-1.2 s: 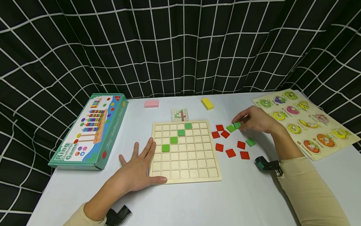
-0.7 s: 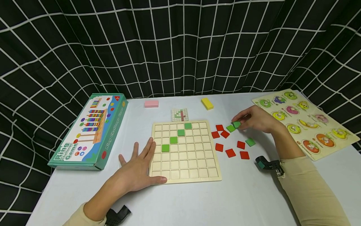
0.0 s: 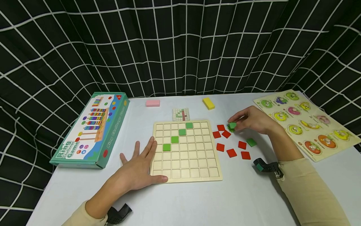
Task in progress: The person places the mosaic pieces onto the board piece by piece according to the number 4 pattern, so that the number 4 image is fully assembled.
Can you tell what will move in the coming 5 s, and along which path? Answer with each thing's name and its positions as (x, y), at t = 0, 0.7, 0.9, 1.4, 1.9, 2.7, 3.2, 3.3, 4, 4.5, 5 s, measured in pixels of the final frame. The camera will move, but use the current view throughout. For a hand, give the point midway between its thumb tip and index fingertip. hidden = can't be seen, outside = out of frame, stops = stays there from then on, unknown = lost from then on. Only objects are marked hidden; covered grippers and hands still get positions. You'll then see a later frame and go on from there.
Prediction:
green square tile: (232, 125) (218, 130) (213, 132) (201, 138) (188, 145) (173, 153) (169, 154) stops
right hand: (234, 125) (219, 130) (215, 132) (204, 140) (191, 147) (176, 155) (172, 156) (172, 156) (172, 157) (178, 150) (198, 137)

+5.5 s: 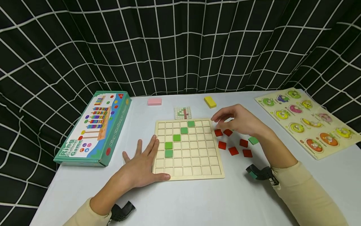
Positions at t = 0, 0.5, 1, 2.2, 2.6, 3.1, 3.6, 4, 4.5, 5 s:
lime green square tile: (233, 127) (233, 127) (233, 126) (233, 127) (234, 126) (231, 125) (222, 127) (213, 132) (201, 138) (191, 143)
right hand: (218, 125) (229, 122) (234, 125) (235, 128) (235, 127) (232, 126) (224, 128) (215, 132) (204, 139) (194, 145)

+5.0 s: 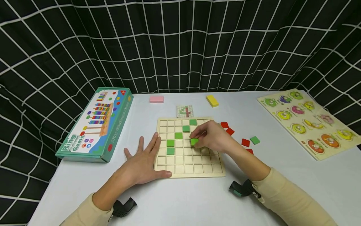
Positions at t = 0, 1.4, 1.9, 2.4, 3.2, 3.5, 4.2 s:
lime green square tile: (194, 142) (179, 151) stops
right hand: (196, 143) (183, 153) (183, 152) (193, 148) (224, 139) (237, 135) (254, 138)

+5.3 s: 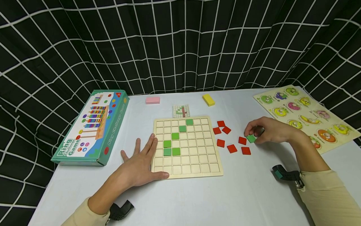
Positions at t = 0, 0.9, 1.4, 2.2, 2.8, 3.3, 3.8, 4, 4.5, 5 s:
green square tile: (252, 138) (250, 136) (247, 134) (233, 138) (215, 141) (203, 142) (194, 144) (190, 146) (186, 149) (185, 151)
right hand: (253, 140) (252, 137) (251, 134) (237, 138) (219, 142) (207, 143) (198, 146) (193, 148) (189, 150) (189, 153)

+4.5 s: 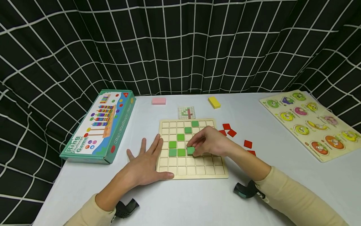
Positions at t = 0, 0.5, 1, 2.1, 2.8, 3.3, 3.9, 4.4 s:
right hand: (195, 152) (194, 154) (195, 152) (224, 125) (230, 125) stops

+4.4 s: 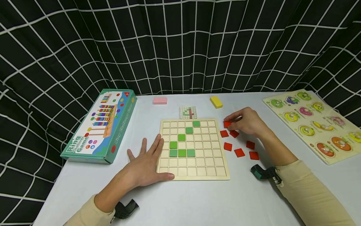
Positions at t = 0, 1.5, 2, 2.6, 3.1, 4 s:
red square tile: (227, 124) (210, 125) (203, 128) (198, 129) stops
right hand: (230, 124) (213, 126) (205, 127) (202, 130) stops

